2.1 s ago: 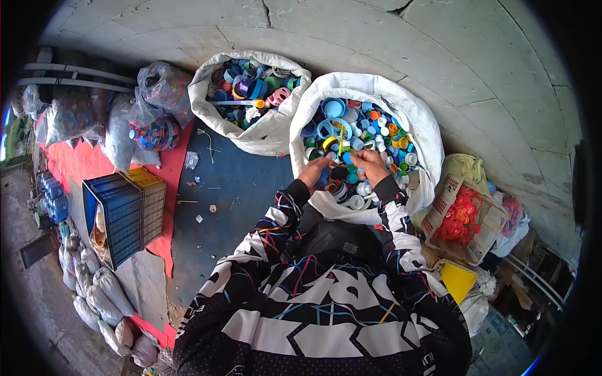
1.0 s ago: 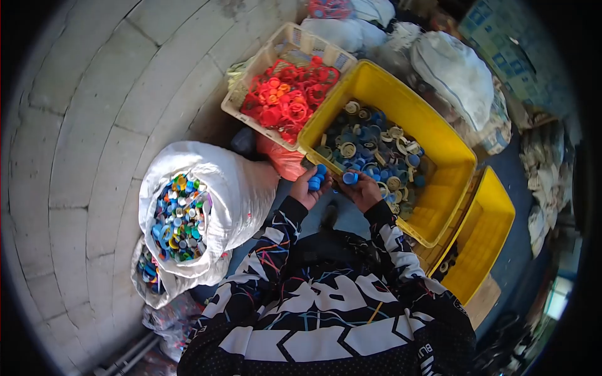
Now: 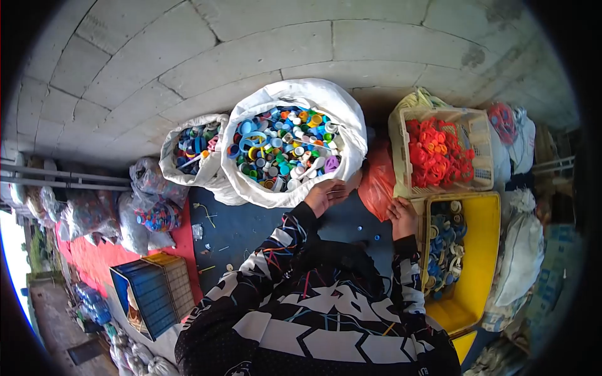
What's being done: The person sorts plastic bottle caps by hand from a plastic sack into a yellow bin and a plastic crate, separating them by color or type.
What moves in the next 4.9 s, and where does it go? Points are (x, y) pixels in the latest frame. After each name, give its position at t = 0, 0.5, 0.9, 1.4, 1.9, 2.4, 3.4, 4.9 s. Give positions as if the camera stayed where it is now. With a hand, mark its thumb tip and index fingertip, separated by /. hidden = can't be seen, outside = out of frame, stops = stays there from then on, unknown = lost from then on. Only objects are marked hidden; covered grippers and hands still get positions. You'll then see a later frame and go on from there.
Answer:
light blue plastic ring lid: (252, 142) (252, 142) (252, 142) (252, 142) (252, 142) (251, 142) (249, 172) (440, 252)
large light blue cap: (246, 128) (246, 128) (246, 128) (246, 128) (246, 128) (246, 128) (248, 133) (448, 272)
left hand: (333, 180)/(342, 182) (249, 182)/(254, 181) (245, 178)/(249, 180) (266, 163)/(263, 165) (264, 177)/(263, 179) (255, 151)/(251, 153) (233, 171)/(233, 172) (450, 237)/(448, 242)
right hand: (398, 204)/(399, 198) (291, 157)/(288, 153) (286, 164)/(284, 158) (286, 151)/(285, 145) (282, 131)/(280, 129) (289, 147)/(290, 136) (249, 134)/(253, 121) (449, 283)/(449, 279)

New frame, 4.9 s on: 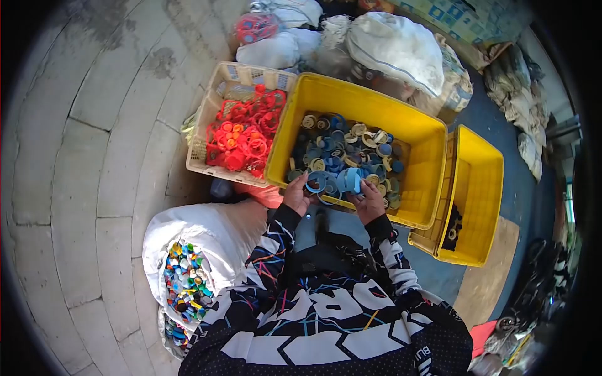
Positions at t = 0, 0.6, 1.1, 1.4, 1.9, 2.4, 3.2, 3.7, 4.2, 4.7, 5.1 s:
handful of blue bottle caps: hidden hidden hidden hidden hidden hidden (188, 277) (192, 262) (193, 268) (193, 274) (189, 264)
left hand: (304, 173)/(312, 175) (273, 198)/(283, 199) (207, 302)/(212, 300) (206, 318)/(208, 317) (206, 296)/(199, 293) (205, 301)/(199, 301) (199, 293)/(196, 292) (204, 284)/(201, 283) (201, 286)/(200, 288) (192, 304)/(192, 305) (188, 289)/(189, 292)
right hand: (364, 183)/(360, 180) (342, 185)/(344, 176) (205, 247)/(200, 243) (196, 283)/(192, 284) (200, 274)/(198, 275) (202, 282)/(200, 283) (189, 279)/(184, 277) (184, 260)/(184, 259) (185, 269)/(184, 268) (194, 273)/(192, 271) (189, 268)/(189, 263)

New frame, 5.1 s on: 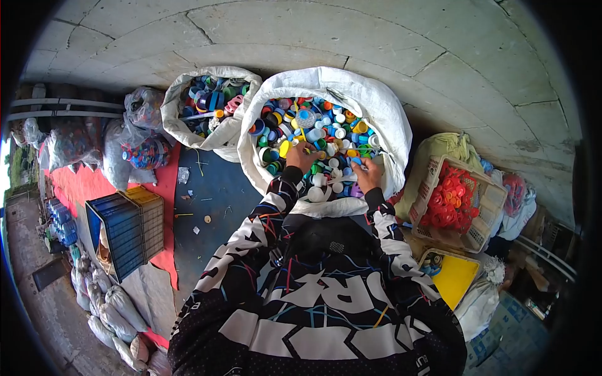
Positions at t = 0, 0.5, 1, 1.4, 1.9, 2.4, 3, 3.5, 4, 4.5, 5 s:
handful of blue bottle caps: (357, 163) (375, 162) hidden hidden hidden (347, 159) (358, 198) (401, 267) (404, 326) (398, 329) hidden
handful of blue bottle caps: hidden hidden hidden hidden (292, 173) (286, 176) (333, 189) (393, 242) (413, 310) (409, 317) hidden
left hand: (319, 154)/(312, 150) (323, 153)/(316, 142) (311, 165)/(308, 171) (303, 171)/(302, 173) (290, 162)/(299, 162) (289, 157)/(286, 164) (342, 178)/(342, 179) (398, 244)/(401, 239) (419, 309)/(418, 309) (412, 316)/(412, 316) (412, 300)/(408, 300)
right hand: (353, 164)/(357, 161) (378, 150)/(373, 153) (331, 128)/(338, 128) (329, 133)/(332, 125) (334, 141)/(332, 133) (348, 145)/(343, 144) (365, 189)/(355, 177) (398, 274)/(408, 263) (401, 328)/(410, 323) (394, 328)/(399, 326) (386, 326)/(388, 323)

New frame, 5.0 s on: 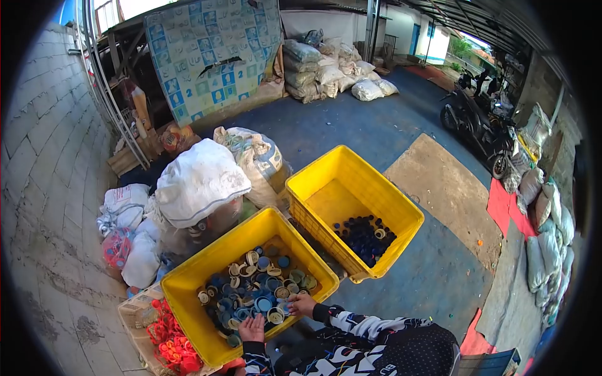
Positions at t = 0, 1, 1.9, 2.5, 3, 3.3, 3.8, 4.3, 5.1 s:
left hand: (246, 318)/(251, 315) outside outside outside outside outside outside outside outside
right hand: (289, 304)/(287, 301) outside outside outside outside outside outside outside outside

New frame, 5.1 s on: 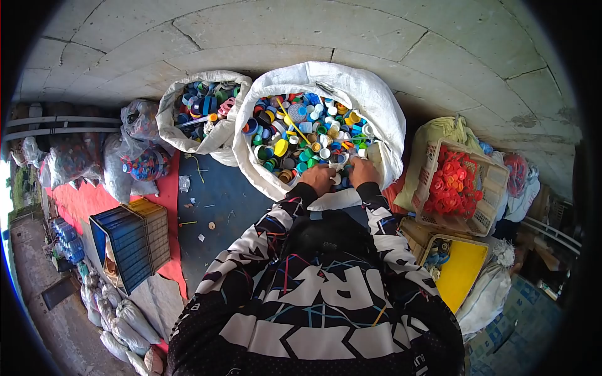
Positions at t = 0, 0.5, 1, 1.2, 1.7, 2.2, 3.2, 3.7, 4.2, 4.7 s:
handful of blue bottle caps: (349, 168) (381, 191) (356, 179) (351, 180) (338, 182) (323, 184) (405, 282) (403, 330) (402, 327) (409, 315)
handful of blue bottle caps: hidden hidden hidden hidden (300, 174) (311, 190) (401, 259) (419, 314) (420, 300) (421, 291)
left hand: (333, 182)/(332, 177) (345, 188)/(345, 178) (348, 186)/(341, 173) (329, 166)/(316, 162) (303, 176)/(305, 167) (318, 176)/(321, 182) (394, 261)/(407, 255) (422, 313)/(422, 313) (427, 298)/(424, 300) (429, 291)/(427, 288)
right hand: (349, 168)/(355, 163) (384, 188)/(379, 181) (356, 176)/(359, 178) (348, 184)/(350, 181) (329, 192)/(340, 186) (318, 189)/(326, 181) (396, 289)/(414, 273) (397, 331)/(406, 326) (400, 329)/(407, 324) (406, 323)/(410, 318)

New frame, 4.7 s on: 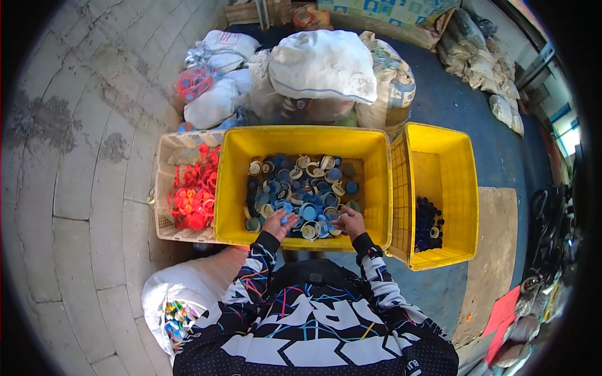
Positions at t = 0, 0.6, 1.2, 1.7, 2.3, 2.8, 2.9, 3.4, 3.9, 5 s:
dark blue bottle cap: hidden hidden hidden hidden hidden (187, 354) (188, 355) (191, 367) (185, 359) hidden
left hand: (283, 209)/(286, 209) (250, 246)/(258, 246) (197, 347)/(205, 345) (193, 359)/(197, 359) (185, 356)/(181, 356) (189, 352)/(184, 354) (190, 352)/(186, 355) (189, 363)/(188, 364) (183, 355)/(184, 352) (193, 346)/(195, 345)
right hand: (341, 217)/(341, 205) (308, 230)/(305, 218) (193, 313)/(189, 311) (192, 332)/(191, 331) (195, 329)/(192, 327) (195, 330)/(190, 327) (193, 330)/(189, 328) (185, 332)/(182, 328) (178, 337)/(178, 337) (192, 334)/(192, 332)

